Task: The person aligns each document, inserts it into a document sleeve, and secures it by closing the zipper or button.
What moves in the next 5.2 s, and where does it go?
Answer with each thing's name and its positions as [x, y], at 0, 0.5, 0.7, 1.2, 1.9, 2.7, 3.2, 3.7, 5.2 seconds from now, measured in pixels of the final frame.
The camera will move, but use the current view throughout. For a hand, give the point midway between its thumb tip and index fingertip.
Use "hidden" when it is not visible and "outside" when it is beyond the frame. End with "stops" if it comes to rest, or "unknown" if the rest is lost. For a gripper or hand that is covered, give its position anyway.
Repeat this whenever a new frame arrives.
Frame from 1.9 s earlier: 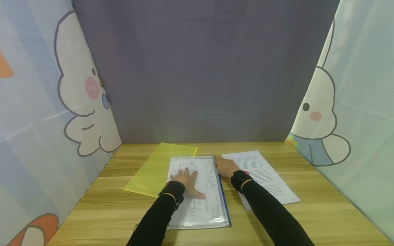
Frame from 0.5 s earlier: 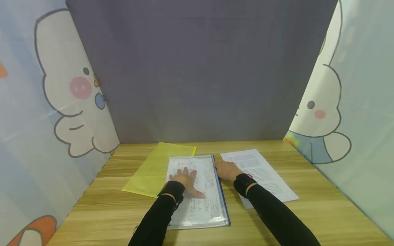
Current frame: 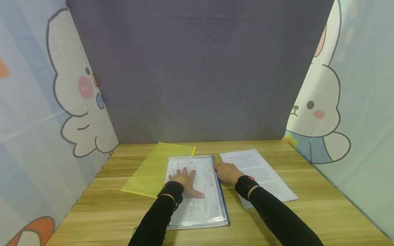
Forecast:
right hand: [215, 174] [216, 175] [215, 175] [216, 178] [217, 181] [218, 184] [218, 184] [218, 186] [220, 191]

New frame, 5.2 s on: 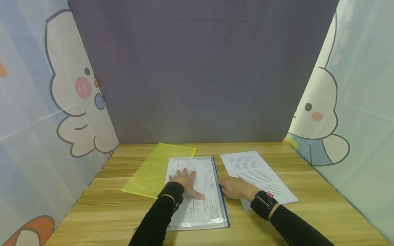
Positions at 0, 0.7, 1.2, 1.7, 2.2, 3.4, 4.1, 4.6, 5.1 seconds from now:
clear document sleeve with blue zipper: [195, 190] [195, 189] [196, 189] [196, 189] [196, 190] [194, 189] [195, 178] [194, 173] [194, 173]
right hand: [219, 192] [221, 195] [221, 199] [222, 201] [221, 201] [221, 200] [222, 189] [220, 182] [219, 182]

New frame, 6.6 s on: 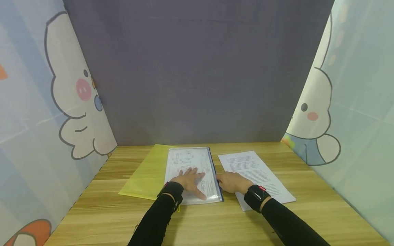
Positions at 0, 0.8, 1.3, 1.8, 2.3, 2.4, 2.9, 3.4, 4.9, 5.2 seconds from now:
right hand: [218, 188] [219, 191] [220, 192] [220, 192] [220, 193] [220, 193] [221, 194] [222, 196] [222, 201] [223, 202]

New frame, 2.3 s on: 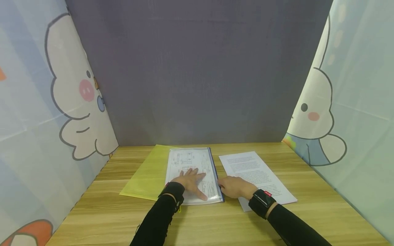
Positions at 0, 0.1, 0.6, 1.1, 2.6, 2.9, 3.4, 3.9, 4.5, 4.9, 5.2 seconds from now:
right hand: [221, 193] [221, 193] [222, 194] [223, 196] [223, 202] stops

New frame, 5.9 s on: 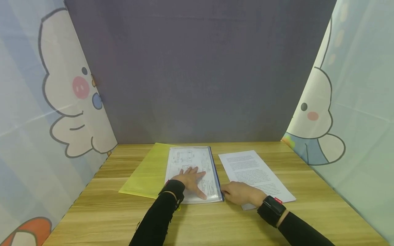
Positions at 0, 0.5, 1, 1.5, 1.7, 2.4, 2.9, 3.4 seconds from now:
clear document sleeve with blue zipper: [193, 173] [193, 173] [193, 172] [193, 173] [193, 173] [193, 173] [194, 174] [202, 175]
right hand: [224, 200] [225, 204] [224, 206] [226, 203] [222, 192] [217, 183] [216, 185] [226, 185]

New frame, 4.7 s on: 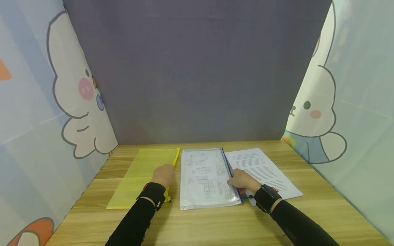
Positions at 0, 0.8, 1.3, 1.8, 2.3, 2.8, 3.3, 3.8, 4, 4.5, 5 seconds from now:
clear document sleeve with blue zipper: [206, 177] [195, 178] stops
yellow zipper document sleeve: [149, 176] [180, 177] stops
left hand: [169, 179] [203, 177] [204, 188] [205, 193] stops
right hand: [231, 186] [218, 190] [217, 190] [217, 191] [211, 194] [213, 212] [218, 211] stops

